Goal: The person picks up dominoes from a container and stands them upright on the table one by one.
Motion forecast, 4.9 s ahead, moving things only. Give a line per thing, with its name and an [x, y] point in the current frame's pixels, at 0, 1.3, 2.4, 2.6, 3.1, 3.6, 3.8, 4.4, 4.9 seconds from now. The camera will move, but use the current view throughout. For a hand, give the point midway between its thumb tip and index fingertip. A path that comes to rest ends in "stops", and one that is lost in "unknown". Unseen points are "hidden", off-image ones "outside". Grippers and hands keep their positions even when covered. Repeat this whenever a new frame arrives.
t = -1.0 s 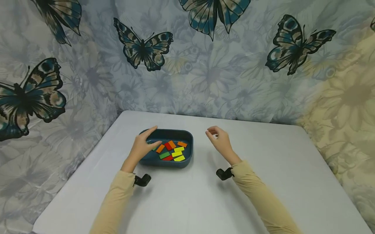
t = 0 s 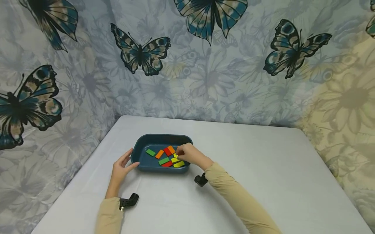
yellow domino: [179, 164] [174, 163] [183, 143] [192, 140] [206, 143] [209, 148] stops
right hand: [182, 158] [181, 165] [188, 145] [197, 142] [210, 145] [214, 150] stops

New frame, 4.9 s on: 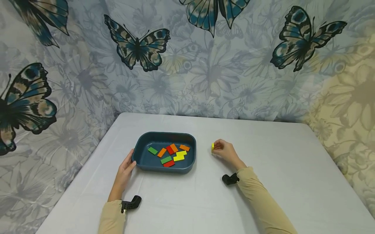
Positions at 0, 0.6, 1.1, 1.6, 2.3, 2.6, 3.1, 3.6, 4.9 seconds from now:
yellow domino: [179, 158] [179, 158] [179, 158] [179, 158] [176, 160] [177, 160] [177, 159] [178, 163] [211, 138]
right hand: [218, 149] [213, 139] [194, 137] [181, 146] [180, 157] [181, 162] [183, 161] [185, 161] [215, 140]

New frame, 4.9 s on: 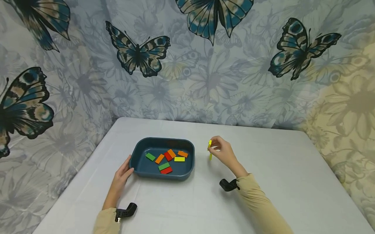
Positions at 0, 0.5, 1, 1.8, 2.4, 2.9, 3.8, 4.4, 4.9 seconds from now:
yellow domino: [210, 144] [220, 152] [219, 154] stops
right hand: [214, 146] [223, 153] [224, 155] [224, 154] [225, 155] [227, 151] [191, 146] [182, 152] [182, 160]

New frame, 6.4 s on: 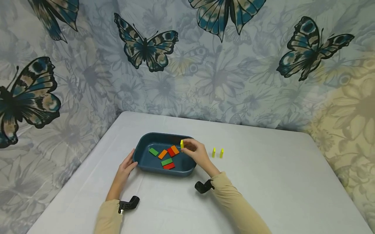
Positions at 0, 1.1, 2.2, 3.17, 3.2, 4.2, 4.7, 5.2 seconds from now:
yellow domino: [182, 144] [231, 153] [230, 153] hidden hidden [230, 154] stops
red domino: [169, 166] [169, 166] [169, 166] [169, 166] [169, 166] [167, 167] [168, 167] [177, 157]
right hand: [187, 145] [237, 154] [236, 153] [229, 140] [227, 139] [173, 168] [172, 169] [182, 159]

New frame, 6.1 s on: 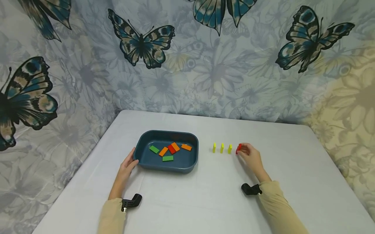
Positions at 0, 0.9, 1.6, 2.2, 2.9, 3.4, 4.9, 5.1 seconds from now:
red domino: [172, 150] [172, 150] [172, 150] [172, 150] [168, 147] hidden [214, 132] [231, 134]
right hand: [244, 149] [244, 150] [248, 142] [200, 135] [170, 149] [173, 154] [219, 133] [236, 134]

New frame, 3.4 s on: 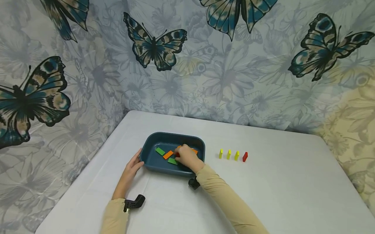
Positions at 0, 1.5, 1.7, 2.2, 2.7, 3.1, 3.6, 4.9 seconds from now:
red domino: hidden [223, 137] [240, 140] [256, 158] stops
right hand: [180, 157] [228, 138] [246, 141] [262, 158] [259, 158] [260, 158] [260, 157] [191, 146]

